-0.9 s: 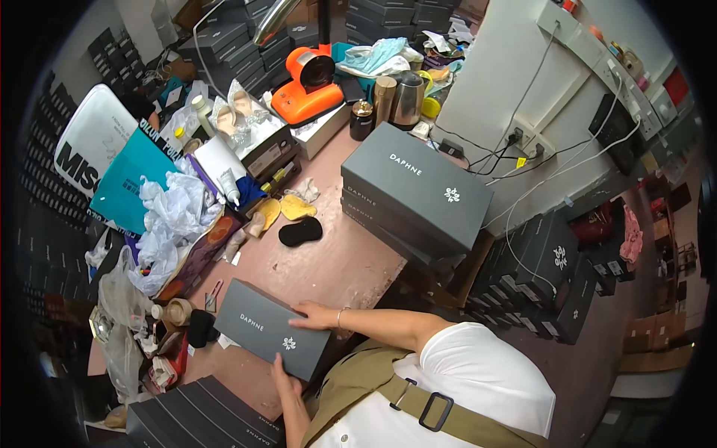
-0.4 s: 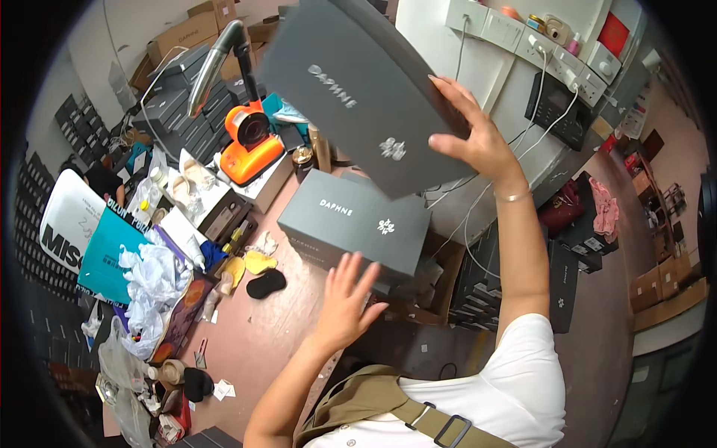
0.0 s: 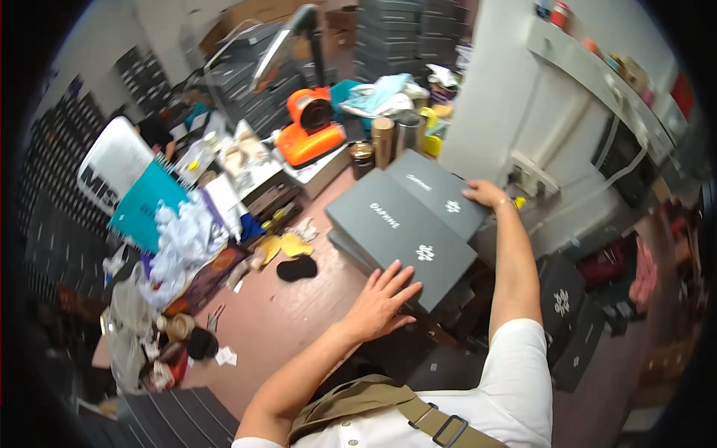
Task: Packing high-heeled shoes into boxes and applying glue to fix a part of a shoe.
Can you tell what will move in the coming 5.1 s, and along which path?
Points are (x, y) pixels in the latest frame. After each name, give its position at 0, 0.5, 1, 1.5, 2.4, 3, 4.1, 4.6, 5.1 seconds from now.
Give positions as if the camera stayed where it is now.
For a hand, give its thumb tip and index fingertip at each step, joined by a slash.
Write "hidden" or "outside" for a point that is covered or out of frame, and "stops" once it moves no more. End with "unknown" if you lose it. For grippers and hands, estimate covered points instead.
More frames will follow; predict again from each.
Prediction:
grey Daphne shoe box: hidden (158, 447) outside (280, 358) (272, 348) stops
grey shoe box lid: hidden outside outside (279, 355) (233, 396) stops
white shoe dust bag: hidden hidden hidden hidden (254, 342) (232, 317) (272, 410) (296, 413) (308, 447)
silver high-heeled shoe: hidden hidden hidden hidden hidden hidden (248, 381) (329, 392) (350, 427)
left hand: (408, 321)/(416, 285) (168, 427)/(158, 427) outside (275, 383)/(288, 381) (285, 342)/(266, 322) (251, 351)/(256, 341) (264, 440)/(258, 411) (261, 423)/(260, 403) outside/(292, 435)
right hand: (464, 197)/(463, 185) (317, 186)/(299, 176) outside/(167, 430) (300, 358)/(311, 354) (288, 330)/(285, 324) (232, 291)/(231, 286) (263, 391)/(234, 362) (340, 418)/(328, 400) outside/(352, 438)

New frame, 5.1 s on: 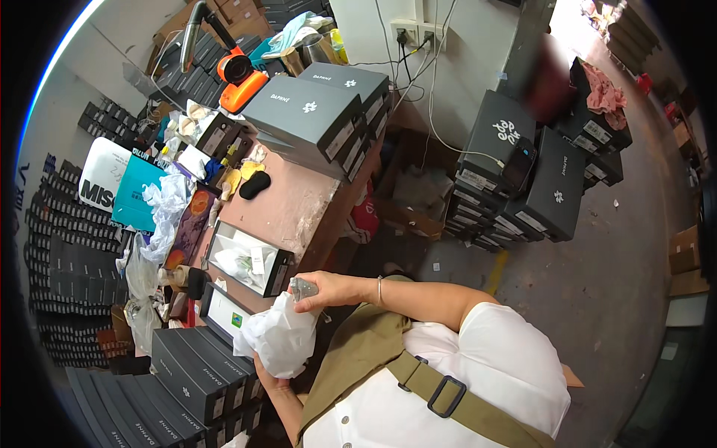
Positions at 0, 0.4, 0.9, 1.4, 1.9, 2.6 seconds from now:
white shoe dust bag: (278, 338) (272, 325) (206, 312) (208, 313) (200, 311) (200, 311)
silver high-heeled shoe: (299, 296) (332, 282) (356, 268) (258, 259) (207, 269) (220, 277)
left hand: (251, 346)/(263, 327) (226, 348)/(237, 331) (217, 339)/(196, 330) (228, 317)/(210, 323) (213, 304)/(219, 296) (212, 285)/(224, 273)
right hand: (298, 311)/(292, 298) (347, 298)/(330, 281) (381, 281)/(371, 260) (286, 280)/(279, 250) (227, 290)/(223, 266) (207, 262)/(207, 261)

